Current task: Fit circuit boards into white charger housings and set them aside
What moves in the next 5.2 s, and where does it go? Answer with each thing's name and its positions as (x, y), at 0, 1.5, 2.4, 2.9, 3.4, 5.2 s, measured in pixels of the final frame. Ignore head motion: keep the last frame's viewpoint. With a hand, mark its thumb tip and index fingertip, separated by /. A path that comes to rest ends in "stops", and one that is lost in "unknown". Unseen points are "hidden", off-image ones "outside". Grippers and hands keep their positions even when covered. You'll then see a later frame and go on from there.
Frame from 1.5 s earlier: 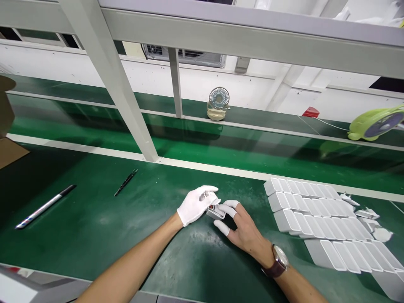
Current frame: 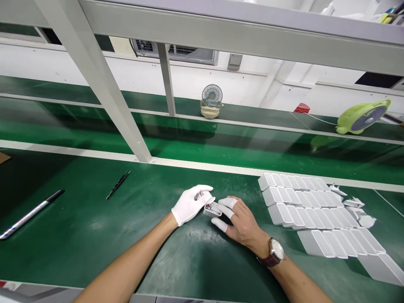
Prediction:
white charger housing with plug cap: (212, 209) (223, 200) (219, 200) (209, 195) (187, 146) (86, 136)
left hand: (211, 195)/(212, 190) (218, 211)/(213, 183) (215, 210)/(216, 189) (218, 206)/(215, 193) (198, 146)/(191, 147) (279, 193)/(274, 195)
right hand: (217, 220)/(216, 206) (229, 200)/(223, 194) (225, 205)/(222, 194) (227, 218)/(222, 212) (212, 230)/(212, 226) (212, 223)/(220, 223)

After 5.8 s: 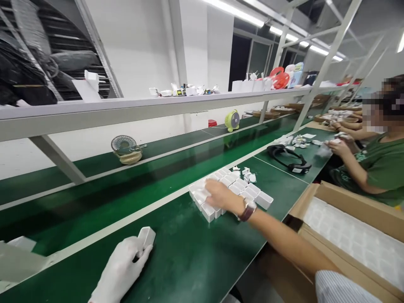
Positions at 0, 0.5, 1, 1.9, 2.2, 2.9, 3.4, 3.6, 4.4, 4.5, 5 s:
white charger housing: (146, 237) (146, 238) (146, 237) (141, 251) (141, 250) (139, 248) (138, 246) (133, 251) (147, 266) stops
circuit board with wired plug cap: (252, 178) (251, 175) (242, 159) (166, 255) (166, 256) (165, 255) (165, 254) (164, 249) (152, 259) stops
left hand: (147, 249)/(139, 259) (144, 247)/(142, 235) (145, 244)/(141, 232) (148, 259)/(131, 236) (138, 261)/(129, 237) (135, 258)/(139, 237) (147, 251)/(125, 233) (140, 257)/(124, 231) (150, 271)/(147, 243) stops
right hand: (202, 196)/(199, 192) (247, 174)/(249, 171) (234, 162)/(235, 154) (168, 279)/(171, 251) (171, 259)/(165, 249) (179, 252)/(160, 245) (174, 253)/(163, 244) (173, 251)/(161, 241) (165, 260)/(151, 249) stops

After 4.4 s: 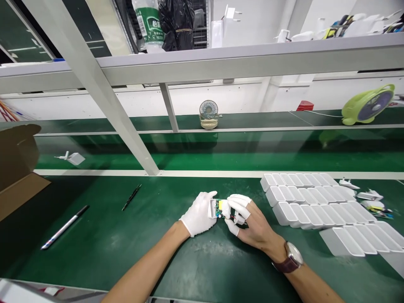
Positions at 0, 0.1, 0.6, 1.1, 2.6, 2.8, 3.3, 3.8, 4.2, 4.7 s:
left hand: (213, 213)/(217, 193) (212, 212)/(217, 193) (213, 213)/(219, 194) (213, 214)/(220, 195) (221, 214)/(224, 205) (221, 213)/(220, 200) (218, 207)/(216, 192) (207, 196)/(212, 190) (202, 194)/(206, 186) (210, 198)/(213, 195)
right hand: (233, 217)/(229, 202) (232, 217)/(229, 202) (231, 218)/(227, 201) (230, 221)/(226, 202) (226, 222)/(228, 200) (229, 218)/(227, 201) (227, 216)/(220, 208) (222, 217)/(212, 209) (218, 216)/(209, 208) (217, 219)/(213, 202)

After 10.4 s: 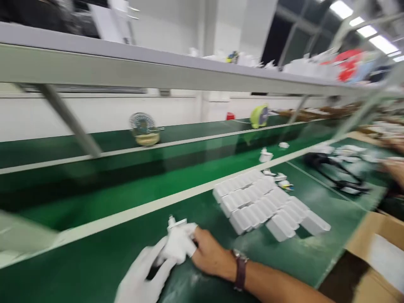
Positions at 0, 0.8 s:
white charger housing: (177, 245) (175, 258)
right hand: (179, 244)/(173, 239) (182, 246)/(177, 251)

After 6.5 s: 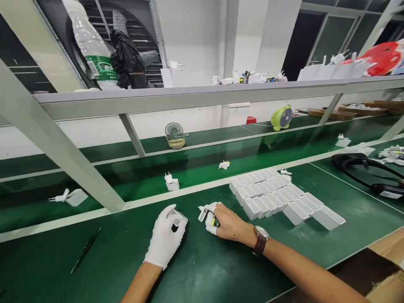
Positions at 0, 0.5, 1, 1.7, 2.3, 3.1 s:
white charger housing: (179, 221) (184, 224) (187, 224) (188, 220) (183, 219) (179, 210)
circuit board with wired plug cap: (212, 221) (203, 236) (203, 236) (203, 236) (203, 236) (205, 240)
circuit board with wired plug cap: (224, 165) (224, 165) (210, 171) (218, 198) (216, 201) (216, 201)
left hand: (182, 221)/(178, 227) (188, 229)/(181, 210) (187, 233)/(182, 211) (188, 225)/(184, 208) (188, 226)/(175, 208) (185, 216)/(181, 217)
right hand: (210, 230)/(204, 213) (218, 179)/(218, 174) (202, 175)/(202, 171) (225, 202)/(214, 201) (212, 250)/(199, 226) (216, 244)/(206, 233)

